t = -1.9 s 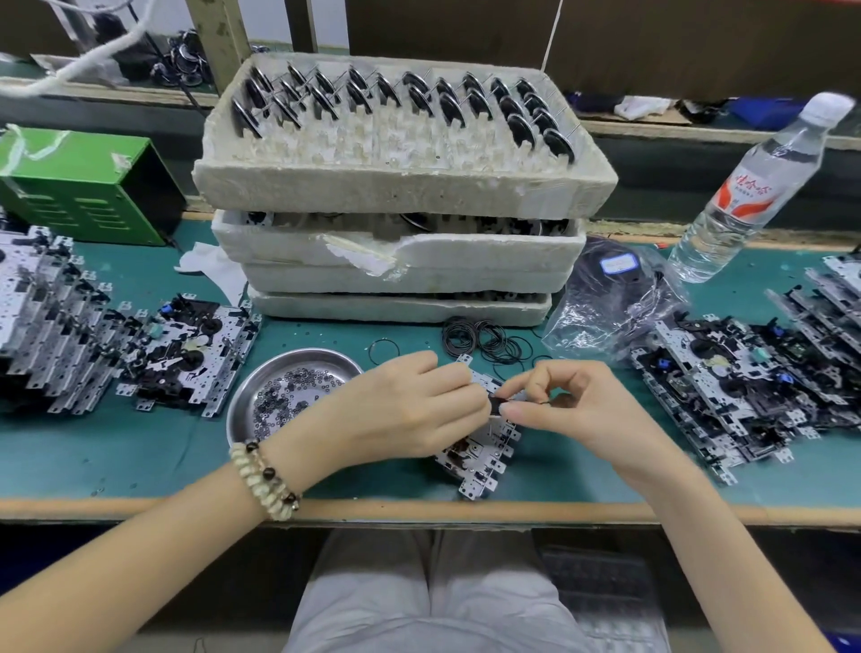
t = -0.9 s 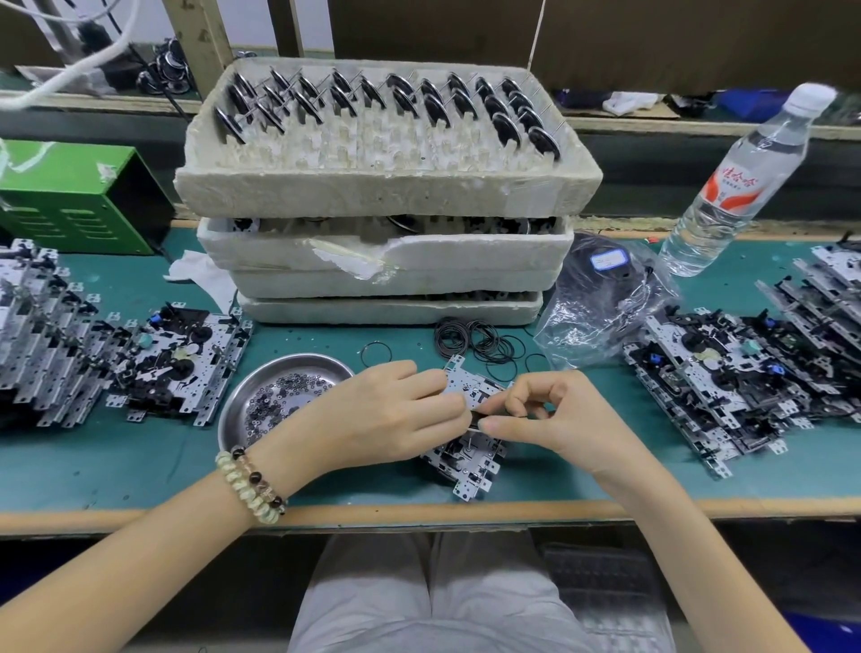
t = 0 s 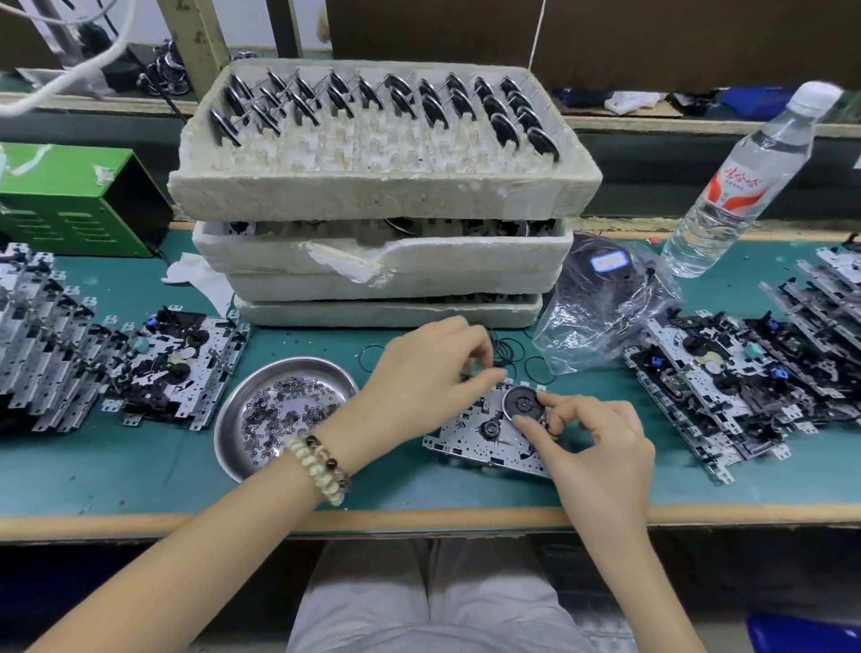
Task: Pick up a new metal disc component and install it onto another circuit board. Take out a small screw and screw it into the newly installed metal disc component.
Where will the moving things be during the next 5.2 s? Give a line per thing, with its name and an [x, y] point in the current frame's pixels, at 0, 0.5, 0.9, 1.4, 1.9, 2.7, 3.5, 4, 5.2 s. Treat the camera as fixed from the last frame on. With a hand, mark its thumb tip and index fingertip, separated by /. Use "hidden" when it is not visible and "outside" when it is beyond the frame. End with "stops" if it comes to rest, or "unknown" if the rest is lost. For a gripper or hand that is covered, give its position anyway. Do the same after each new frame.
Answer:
metal mechanism board: [495, 428] [511, 434] [507, 433] [520, 437] [517, 418] [493, 435] [495, 444] [494, 444] [471, 427]
left hand: [503, 368]/[485, 364] [542, 383]/[501, 364] [544, 384]/[497, 366] [521, 398]/[513, 389] [473, 403]/[469, 382] [460, 400]/[462, 387] [508, 488]/[505, 416] [504, 483]/[507, 418] [486, 457]/[477, 368]
right hand: [517, 426]/[550, 440] [515, 427]/[540, 445] [488, 457]/[496, 463] [598, 436]/[598, 441] [585, 416]/[594, 456] [456, 536]/[483, 535] [426, 334]/[420, 337] [439, 347]/[435, 343] [472, 401]/[475, 396]

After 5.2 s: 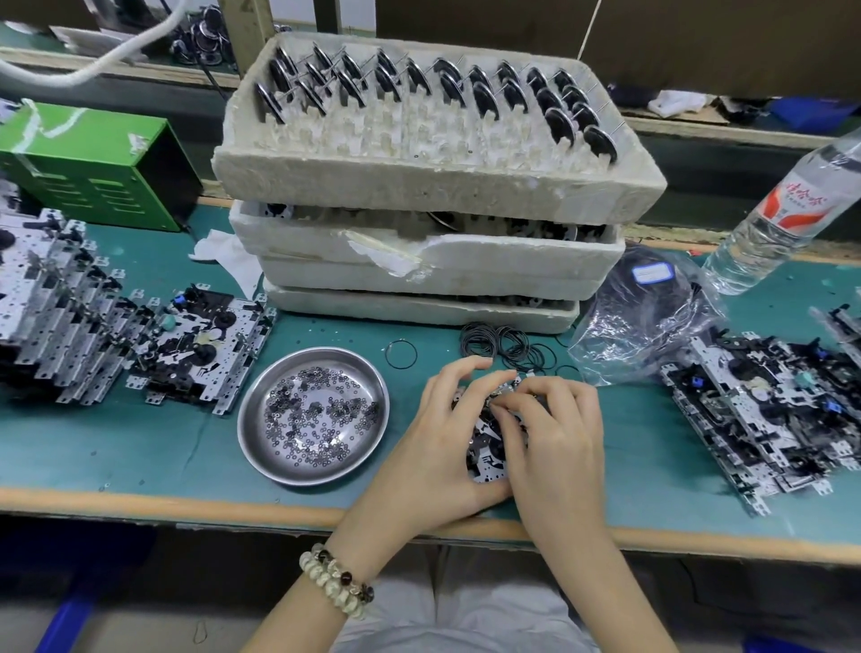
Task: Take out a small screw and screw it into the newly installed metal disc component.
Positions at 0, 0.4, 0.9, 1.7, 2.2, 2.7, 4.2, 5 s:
metal mechanism board: [500, 435] [497, 436] [494, 437] [490, 437] [487, 439] [506, 440] [492, 441] [527, 449]
left hand: [513, 467]/[512, 374] [510, 468]/[509, 377] [512, 470]/[512, 376] [512, 469]/[512, 376] [509, 467]/[511, 376] [523, 485]/[511, 375] [528, 479]/[492, 351] [491, 462]/[502, 353]
right hand: [502, 408]/[505, 403] [502, 412]/[501, 404] [508, 407]/[507, 405] [507, 408]/[507, 410] [501, 410]/[506, 414] [491, 395]/[490, 408] [496, 409]/[504, 411] [505, 437]/[519, 390]

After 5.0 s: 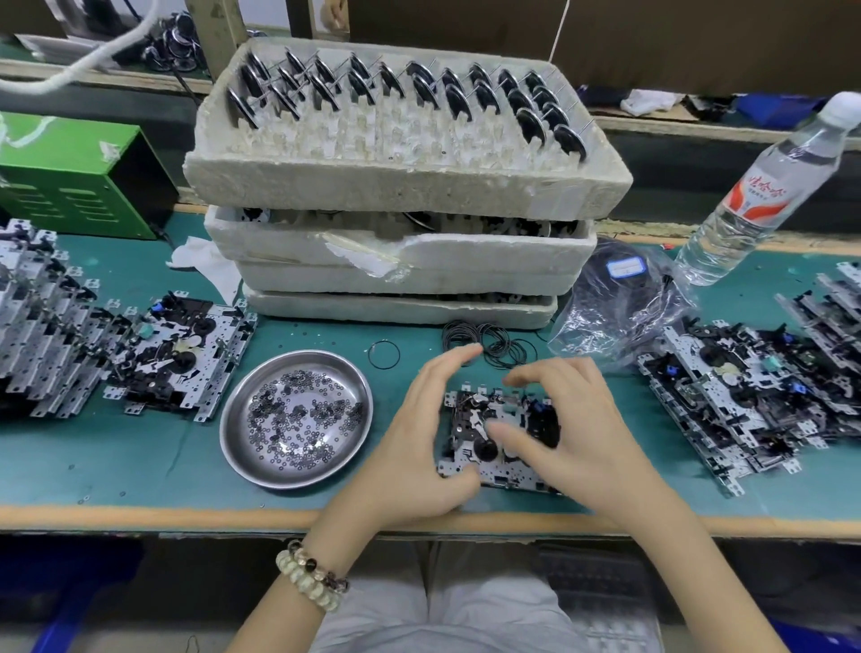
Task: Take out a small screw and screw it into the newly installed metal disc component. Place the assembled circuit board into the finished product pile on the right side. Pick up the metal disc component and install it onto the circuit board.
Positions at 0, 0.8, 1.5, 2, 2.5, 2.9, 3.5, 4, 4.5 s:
metal mechanism board: [503, 439] [763, 312] [735, 350] [773, 341] [762, 337] stops
metal mechanism board: [183, 354] [183, 354] [183, 354] [183, 354] [183, 354] [183, 354] [192, 352] [207, 318] [492, 445]
thin black rubber belt: hidden [546, 394] [546, 394] [546, 394] [546, 394] [531, 396] [489, 406] [540, 394] [563, 393]
left hand: [474, 456]/[482, 349] [447, 430]/[466, 351] [456, 430]/[472, 356] [462, 430]/[478, 359] [463, 428]/[478, 359] [455, 439]/[476, 386] [200, 330]/[177, 343] [199, 262]/[203, 312] [440, 391]/[440, 421]
right hand: [487, 430]/[500, 384] [709, 343]/[803, 263] [694, 417]/[702, 333] [724, 385]/[751, 309] [616, 379]/[620, 363] [560, 395]/[554, 408] [507, 418]/[499, 419] [546, 399]/[545, 405] [586, 400]/[581, 393]

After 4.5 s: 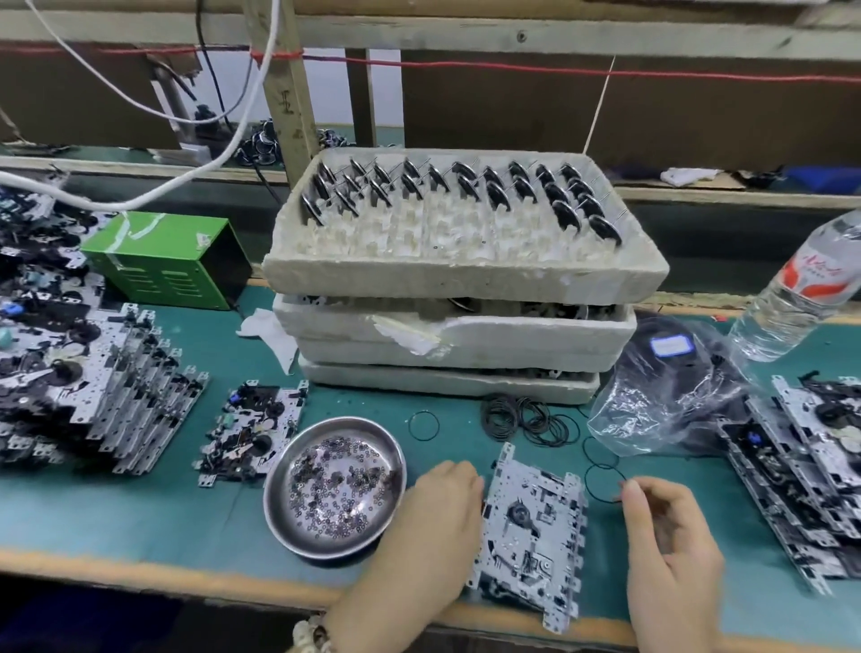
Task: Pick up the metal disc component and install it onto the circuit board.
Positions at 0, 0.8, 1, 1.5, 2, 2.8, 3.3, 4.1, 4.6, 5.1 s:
metal mechanism board: [531, 533] [516, 539] [516, 539] [516, 539] [516, 539] [516, 539] [516, 539] [510, 546] [506, 536] [529, 532]
metal flywheel disc: hidden hidden hidden [528, 173] [526, 495] [529, 516] [559, 529] [536, 548] [534, 539] [542, 481]
thin black rubber belt: [605, 483] [634, 487] [640, 487] [632, 488] [580, 513] [538, 521] hidden hidden hidden hidden
left hand: [478, 469]/[477, 502] [486, 163]/[478, 180] [492, 165]/[487, 178] [509, 158]/[487, 196] [525, 489]/[497, 515] [505, 517]/[503, 537] [516, 499]/[531, 504] [523, 519]/[517, 498] [514, 449]/[491, 452] [532, 485]/[514, 487]
right hand: [633, 490]/[626, 482] [649, 490]/[656, 495] [653, 489]/[658, 492] [644, 490]/[647, 494] [611, 509]/[600, 525] [569, 484]/[565, 491] [563, 538]/[618, 535] [543, 565]/[589, 555] [532, 554]/[590, 562] [537, 493]/[569, 519]

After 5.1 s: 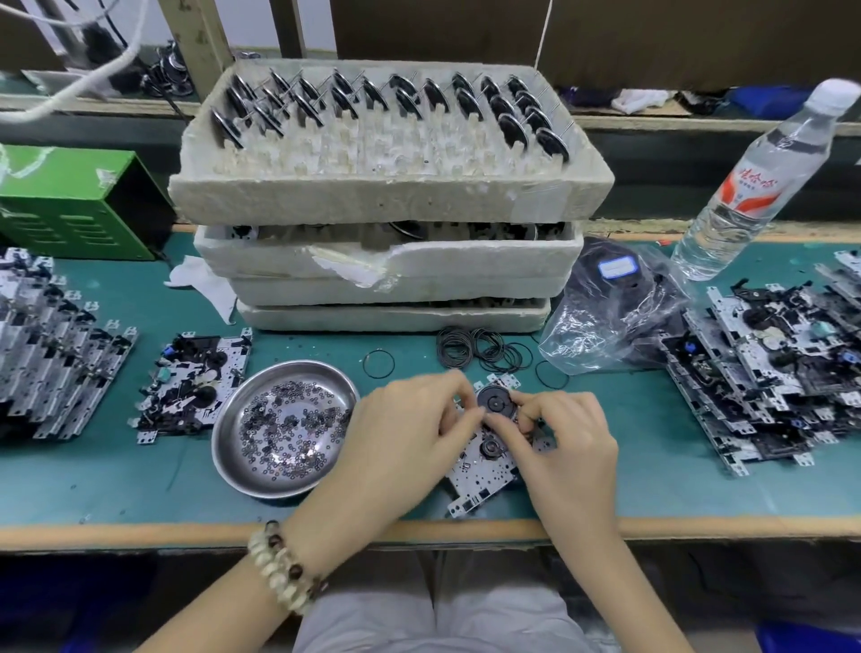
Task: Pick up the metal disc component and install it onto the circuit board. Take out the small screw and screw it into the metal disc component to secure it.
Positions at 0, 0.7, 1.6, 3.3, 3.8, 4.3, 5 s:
metal mechanism board: [484, 451] [483, 448] [488, 444] hidden hidden [486, 431] [481, 432]
left hand: [485, 407]/[468, 411] [507, 391]/[477, 396] [408, 400]/[451, 378] unknown
right hand: [491, 414]/[521, 435] [472, 484]/[491, 471] [544, 418]/[570, 456] unknown

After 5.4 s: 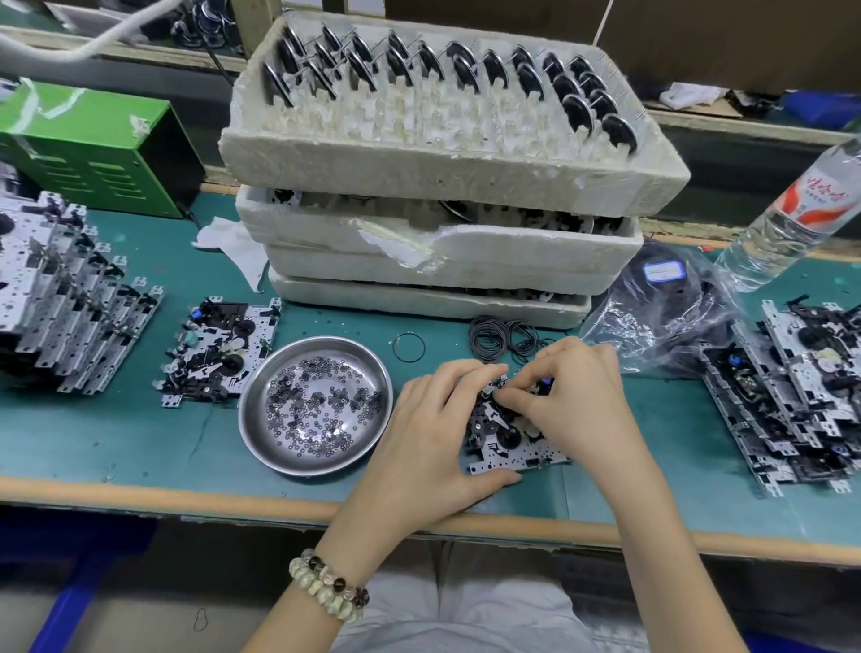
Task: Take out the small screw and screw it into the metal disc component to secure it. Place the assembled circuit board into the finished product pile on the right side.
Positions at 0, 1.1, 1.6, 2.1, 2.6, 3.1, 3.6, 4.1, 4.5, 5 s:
metal mechanism board: [517, 427] [512, 430] [518, 433] [532, 443] [547, 441] outside outside outside stops
thin black rubber belt: [587, 374] [587, 374] [587, 374] [587, 374] [587, 374] [587, 374] [587, 374] [587, 374] [587, 367] [519, 413]
left hand: [520, 476]/[503, 367] [508, 461]/[504, 366] [517, 477]/[510, 366] [519, 475]/[519, 380] [489, 408]/[486, 431] [502, 416]/[486, 420] [506, 421]/[491, 423] [504, 421]/[494, 419] [505, 423]/[497, 422] [279, 333]/[253, 328]
right hand: [492, 387]/[495, 390] [513, 385]/[521, 395] [507, 397]/[516, 402] [506, 407]/[523, 402] [516, 499]/[509, 368] [800, 315]/outside [786, 336]/outside [688, 342]/[710, 319] [610, 395]/[600, 401] [526, 427]/[523, 431]

